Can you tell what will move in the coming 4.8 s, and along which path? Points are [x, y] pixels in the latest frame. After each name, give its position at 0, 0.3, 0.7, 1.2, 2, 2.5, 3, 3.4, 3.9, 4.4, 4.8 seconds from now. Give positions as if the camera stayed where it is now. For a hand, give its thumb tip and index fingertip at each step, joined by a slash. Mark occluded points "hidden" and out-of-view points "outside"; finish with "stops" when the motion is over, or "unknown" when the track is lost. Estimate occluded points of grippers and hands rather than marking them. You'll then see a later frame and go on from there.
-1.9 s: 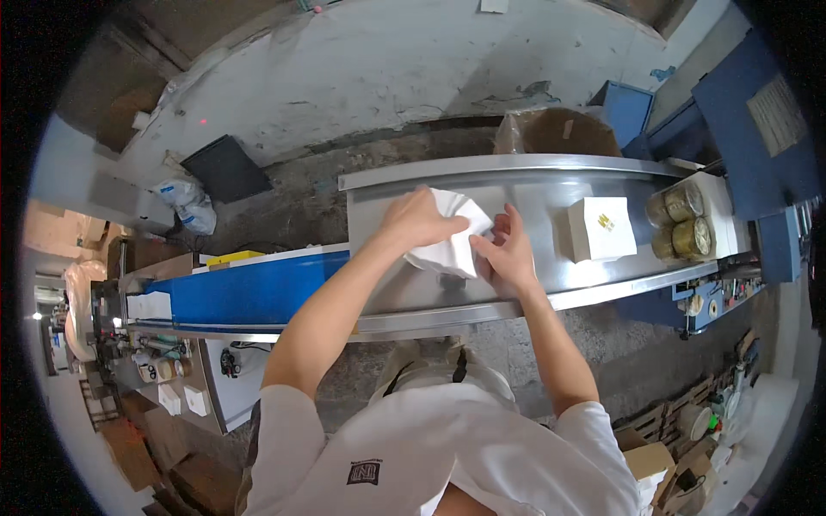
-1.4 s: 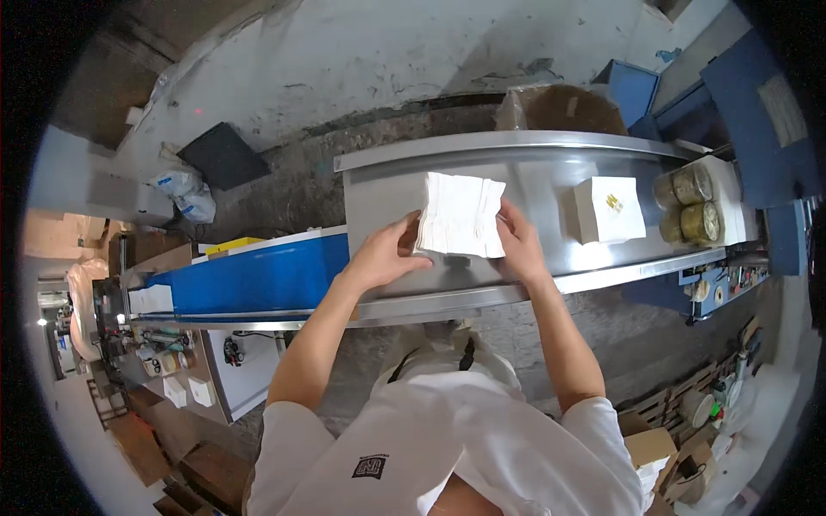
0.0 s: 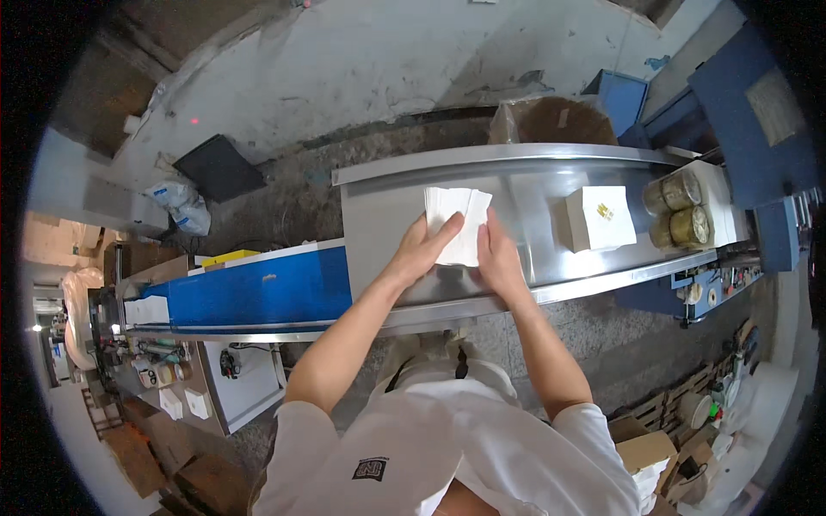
plain white napkin stack: [458, 224] [455, 235] [468, 269] [378, 321] [188, 386] [163, 315] stops
thin napkin stack with gold logo: [199, 404] [199, 404] [199, 404] [199, 404] [199, 404] [199, 404] [199, 404] [199, 404] [200, 405] [169, 403] [161, 399]
left hand: [462, 219]/[458, 217] [412, 229]/[452, 222] [406, 257]/[453, 252] [380, 329]/[380, 301] [201, 399]/[208, 387] [251, 423]/[258, 422] [234, 408]/[242, 409] [207, 414]/[214, 419] [202, 406]/[205, 409] [179, 408]/[176, 406] [171, 404]/[169, 400]
right hand: [485, 230]/[490, 214] [495, 229]/[526, 190] [502, 251]/[509, 227] [412, 299]/[430, 256] [198, 360]/[202, 331] [173, 303]/[181, 292] [179, 304]/[189, 297] [177, 283]/[182, 276] [183, 369]/[184, 361] [170, 402]/[159, 396] [161, 399]/[151, 395]

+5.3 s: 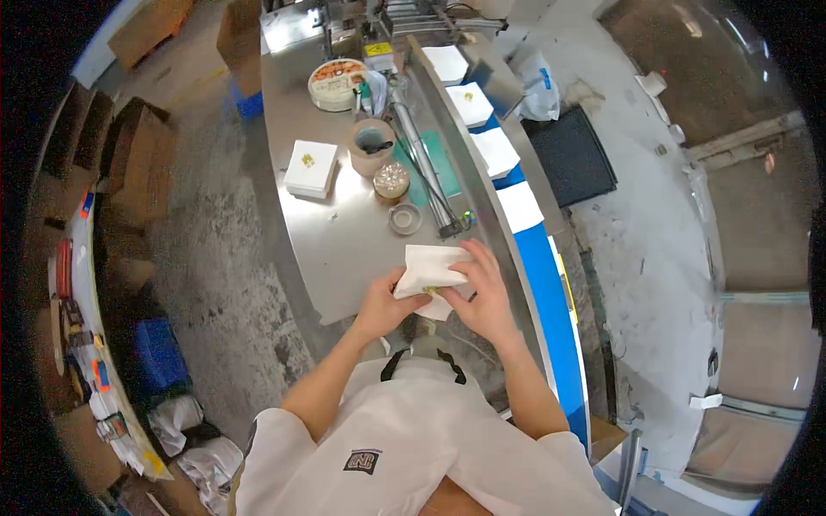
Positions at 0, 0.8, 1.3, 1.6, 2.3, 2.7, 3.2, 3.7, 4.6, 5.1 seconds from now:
thin napkin stack with gold logo: [434, 273] [388, 278] [372, 280] [452, 311] [547, 512] outside outside outside outside [613, 512]
left hand: [429, 298]/[423, 279] [391, 295]/[387, 273] [376, 288]/[356, 257] [452, 323]/[452, 304] [541, 506]/[545, 498] outside outside [617, 514]/[615, 511] [615, 510]/[617, 501] [617, 506]/[610, 503]
right hand: [450, 291]/[460, 271] [405, 283]/[410, 262] [391, 288]/[394, 270] [477, 310]/[479, 293] [550, 515]/[552, 505] outside outside outside outside [614, 514]/[611, 508]

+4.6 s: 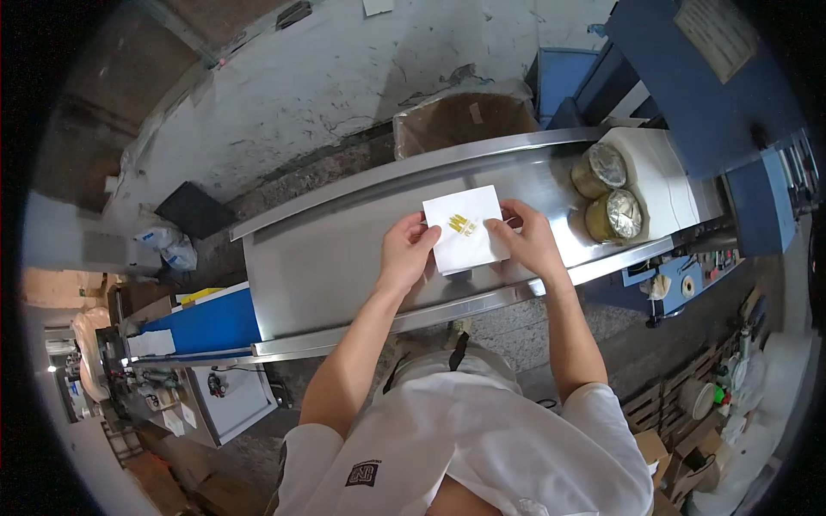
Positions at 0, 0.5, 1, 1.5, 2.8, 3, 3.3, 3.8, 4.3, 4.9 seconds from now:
thin napkin stack with gold logo: [465, 228] [461, 228] [505, 223] [511, 222] [489, 208] [480, 213] [477, 217] [472, 213] [454, 230] [454, 279]
thick napkin stack with gold logo: [466, 237] [461, 234] [478, 226] [481, 227] [457, 210] [448, 216] [444, 221] [437, 221] [453, 232] [454, 278]
left hand: [441, 229]/[431, 215] [444, 216]/[447, 226] [477, 243]/[457, 225] [477, 279]/[449, 212] [480, 228]/[475, 208] [468, 232]/[467, 214] [458, 234]/[463, 218] [451, 233]/[454, 216] [398, 244]/[442, 226] [420, 266]/[433, 252]
right hand: [494, 223]/[501, 206] [486, 213]/[488, 208] [512, 214]/[514, 197] [502, 275]/[518, 211] [487, 260]/[488, 222] [492, 248]/[482, 233] [495, 238]/[481, 228] [478, 245]/[472, 230] [499, 244]/[513, 208] [478, 256]/[497, 224]

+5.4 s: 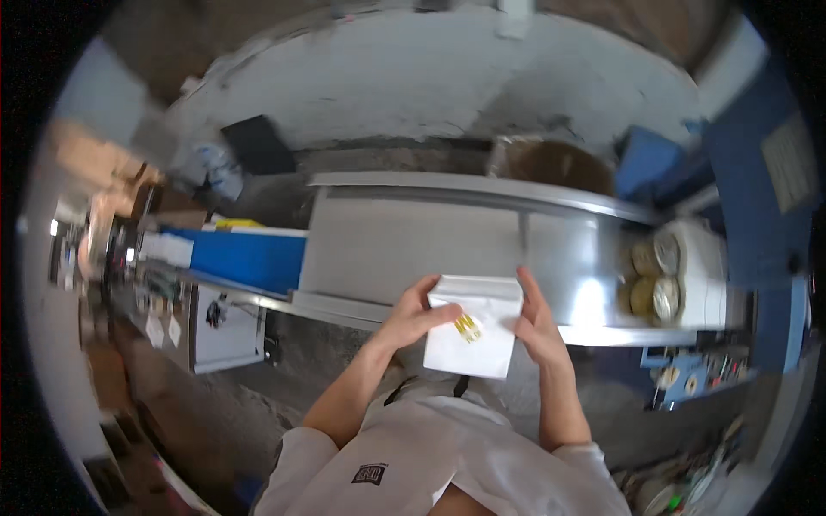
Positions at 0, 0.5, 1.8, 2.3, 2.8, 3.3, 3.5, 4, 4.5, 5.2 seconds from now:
thin napkin stack with gold logo: [471, 328] [317, 360] [206, 250] [210, 250] [195, 250] [195, 250] [195, 250] [195, 250] [195, 250] hidden
thick napkin stack with gold logo: [472, 322] [316, 354] [207, 251] [210, 252] [195, 249] stops
left hand: [462, 309]/[459, 285] [296, 352]/[305, 323] [225, 358]/[232, 360] [222, 351]/[229, 354] [219, 345]/[223, 347] [216, 338]/[220, 341] [214, 336]/[218, 337] [238, 343]/[243, 345] [316, 416]/[319, 413] [521, 416]/[527, 410]
right hand: [508, 323]/[523, 271] [316, 356]/[337, 297] [205, 244]/[223, 237] [210, 245]/[225, 234] [197, 260]/[195, 242] [202, 258]/[205, 242] [212, 256]/[218, 243] [243, 330]/[250, 322] [333, 433]/[345, 426] [465, 480]/[476, 473]

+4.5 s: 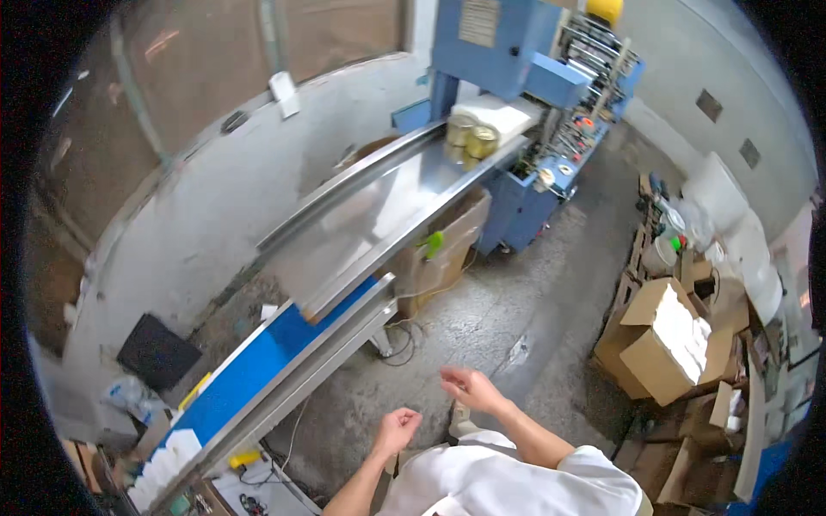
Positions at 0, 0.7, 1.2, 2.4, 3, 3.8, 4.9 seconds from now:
yellow tape-wrapped can: [481, 141] [481, 141] [481, 141] [507, 143] [545, 148] [511, 151] [547, 144]
plain white napkin stack: hidden hidden hidden [503, 100] [501, 111] [408, 188] [408, 188]
left hand: [424, 417]/[423, 417] [495, 202]/[495, 206] [461, 127]/[453, 142] [477, 141]/[469, 147] [502, 130]/[476, 129] [385, 214]/[366, 216] [506, 128]/[488, 127]
right hand: [450, 386]/[448, 374] [545, 306]/[543, 302] [547, 221]/[547, 220] [531, 120]/[514, 105] [557, 130]/[541, 136] [522, 126]/[508, 136] [554, 129]/[538, 133]

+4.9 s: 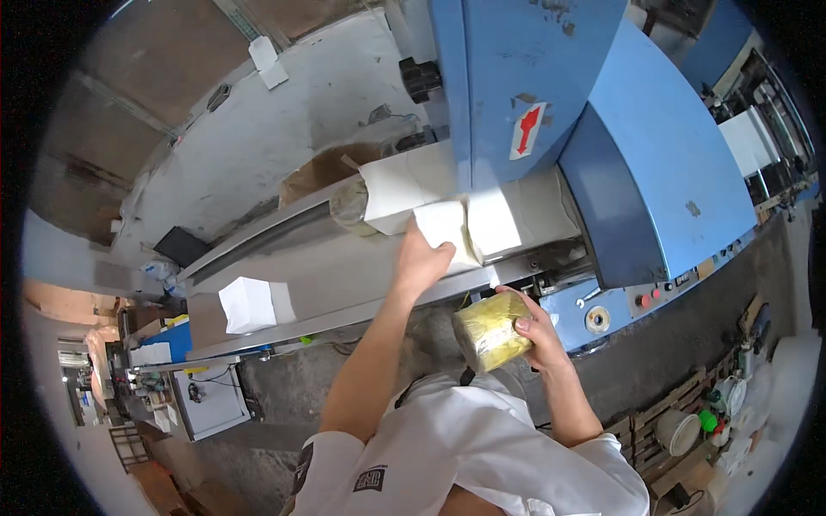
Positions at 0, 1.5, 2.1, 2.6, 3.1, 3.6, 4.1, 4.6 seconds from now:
yellow tape-wrapped can: [493, 330] [456, 241] stops
plain white napkin stack: [445, 233] [315, 349] [246, 421] [183, 418] [157, 353] [171, 352] stops
left hand: [449, 243]/[424, 221] [307, 362]/[310, 321] [249, 435]/[247, 411] [242, 463]/[245, 459] [307, 483]/[309, 483] [233, 450]/[239, 452] [230, 438]/[235, 438] [180, 386]/[187, 388]
right hand: [519, 323]/[504, 291] [350, 314]/[350, 299] [253, 415]/[258, 380] [183, 406]/[184, 392] [159, 345]/[163, 334] [174, 346]/[181, 338] [182, 345]/[189, 336] [170, 339]/[175, 331]

